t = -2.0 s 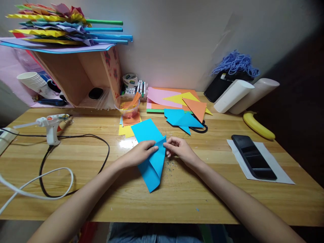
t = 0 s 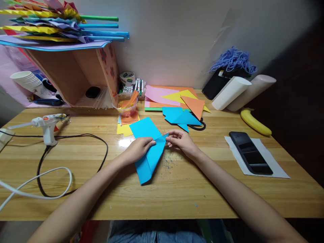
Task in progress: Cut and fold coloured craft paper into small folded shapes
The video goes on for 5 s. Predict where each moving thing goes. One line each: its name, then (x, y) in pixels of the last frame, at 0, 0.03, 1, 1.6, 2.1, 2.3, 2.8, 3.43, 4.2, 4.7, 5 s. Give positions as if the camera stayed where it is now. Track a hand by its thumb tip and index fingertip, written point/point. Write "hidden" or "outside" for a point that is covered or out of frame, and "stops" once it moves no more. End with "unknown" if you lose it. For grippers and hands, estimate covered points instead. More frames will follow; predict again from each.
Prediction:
right hand: (165, 139)/(164, 136) (165, 139)/(164, 136) (166, 136)/(165, 135) (163, 139)/(166, 146) (167, 139)/(165, 135) (167, 142)/(166, 139) (167, 145)/(164, 141) (164, 144)/(164, 141) (165, 138)/(167, 140) (168, 134)/(167, 141) (161, 142)/(163, 146)

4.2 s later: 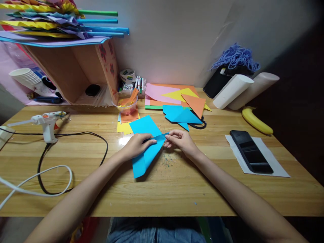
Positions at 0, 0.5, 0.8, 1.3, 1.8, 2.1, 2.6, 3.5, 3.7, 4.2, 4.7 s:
blue craft paper sheet: (147, 156) (147, 157) (155, 158) (164, 165) (155, 144) (159, 147) (162, 147) (168, 143) (171, 139) (171, 137) (164, 133)
left hand: (157, 141)/(152, 147) (158, 142)/(152, 148) (159, 140)/(151, 147) (160, 140)/(155, 144) (144, 125)/(141, 130) (150, 136)/(149, 139) (153, 138)/(153, 142) (152, 140)/(151, 147) (149, 140)/(150, 146) (144, 129)/(149, 130) (153, 133)/(149, 140)
right hand: (165, 136)/(168, 139) (168, 132)/(167, 139) (161, 140)/(164, 144) (158, 146)/(161, 150) (165, 136)/(166, 140) (167, 136)/(168, 138) (169, 133)/(168, 134) (177, 128)/(176, 130) (182, 124)/(180, 126) (184, 123)/(181, 126) (176, 126)/(177, 131)

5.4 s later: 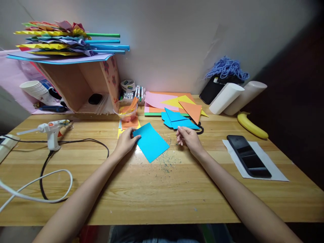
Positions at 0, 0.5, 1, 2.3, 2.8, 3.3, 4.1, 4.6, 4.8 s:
blue craft paper sheet: (151, 142) (161, 148) (158, 155) stops
left hand: (141, 135)/(137, 132) (149, 140)/(145, 132) (146, 142)/(145, 138) (145, 140)/(143, 141) (145, 140)/(143, 141) (144, 140)/(143, 141) (142, 138)/(140, 140) (147, 145)/(145, 138) (147, 144)/(144, 138)
right hand: (179, 127)/(177, 134) (166, 140)/(165, 140) (168, 148)/(157, 144) (165, 156)/(159, 157) (166, 156)/(159, 158) (166, 156)/(159, 158) (166, 156)/(159, 158) (165, 155)/(159, 158) (165, 153)/(160, 156)

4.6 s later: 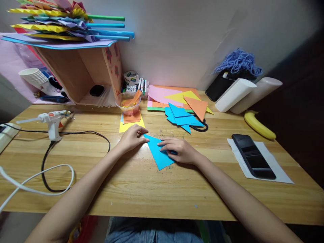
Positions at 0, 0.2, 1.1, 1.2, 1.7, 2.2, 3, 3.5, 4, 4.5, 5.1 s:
blue craft paper sheet: (160, 153) (160, 153) (158, 148) (158, 148) (157, 147) (158, 149) (155, 141) (158, 146) (157, 151) (158, 157) (157, 160)
left hand: (149, 140)/(147, 133) (149, 139)/(146, 133) (152, 132)/(156, 134) (152, 131)/(156, 134) (156, 136)/(161, 134) (157, 137)/(159, 140) (154, 134)/(153, 139) (157, 137)/(155, 142) (158, 141)/(158, 146) (159, 147)/(160, 151) (160, 149)/(159, 154)
right hand: (168, 151)/(161, 153) (168, 149)/(162, 151) (167, 147)/(155, 138) (166, 147)/(155, 139) (164, 149)/(154, 139) (163, 145)/(164, 145) (163, 151)/(165, 153) (162, 150)/(169, 157) (165, 147)/(168, 149) (165, 143)/(167, 144) (171, 133)/(174, 144)

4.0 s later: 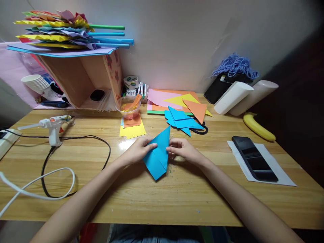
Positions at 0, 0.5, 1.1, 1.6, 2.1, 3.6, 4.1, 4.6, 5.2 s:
blue craft paper sheet: (181, 118) (181, 118) (181, 118) (181, 118) (181, 118) (181, 118) (181, 118) (180, 118) (170, 119)
blue craft paper sheet: (158, 155) (159, 161) (158, 164) (157, 166) (158, 166) (155, 148) (159, 156) (159, 140) (156, 135)
black-handled scissors: (202, 130) (202, 130) (202, 130) (202, 130) (202, 130) (202, 130) (202, 130) (202, 130) (195, 125)
pile of folded blue papers: (176, 125) (176, 125) (176, 125) (176, 125) (176, 125) (176, 125) (176, 125) (176, 123) (173, 131)
left hand: (159, 145)/(158, 149) (160, 150)/(161, 155) (161, 153)/(159, 158) (161, 154)/(158, 160) (161, 156)/(154, 160) (143, 128)/(140, 131) (155, 142)/(154, 140) (150, 135)/(148, 140) (147, 132)/(146, 135)
right hand: (166, 151)/(168, 152) (166, 146)/(168, 148) (171, 137)/(174, 147) (166, 148)/(168, 147) (174, 134)/(172, 149) (166, 144)/(166, 148) (169, 142)/(166, 144) (191, 124)/(192, 120) (203, 128)/(198, 125)

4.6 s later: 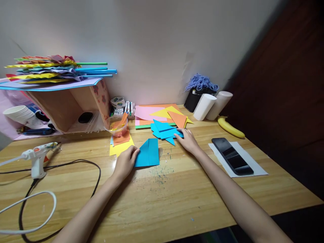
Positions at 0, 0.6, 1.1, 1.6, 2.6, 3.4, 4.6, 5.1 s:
blue craft paper sheet: (165, 130) (155, 132) stops
blue craft paper sheet: (148, 154) (145, 149) (131, 138) (124, 134) (135, 140) (135, 140) (137, 151) (138, 152)
black-handled scissors: (181, 133) (178, 135) (173, 136) (150, 162) (147, 168) (149, 167) (148, 167) (146, 168)
pile of folded blue papers: (162, 135) (157, 145) stops
left hand: (139, 150)/(138, 155) (136, 147)/(136, 151) (121, 141)/(122, 143) (114, 139)/(118, 140) (126, 143)/(129, 145) (126, 143)/(129, 145) (131, 143)/(131, 153) (133, 146)/(132, 156)
right hand: (175, 134)/(176, 130) (186, 136)/(182, 134) (176, 142)/(179, 143) (166, 153)/(152, 169) (160, 161)/(149, 176) (150, 169)/(155, 173) (150, 169)/(155, 175) (150, 168)/(150, 178)

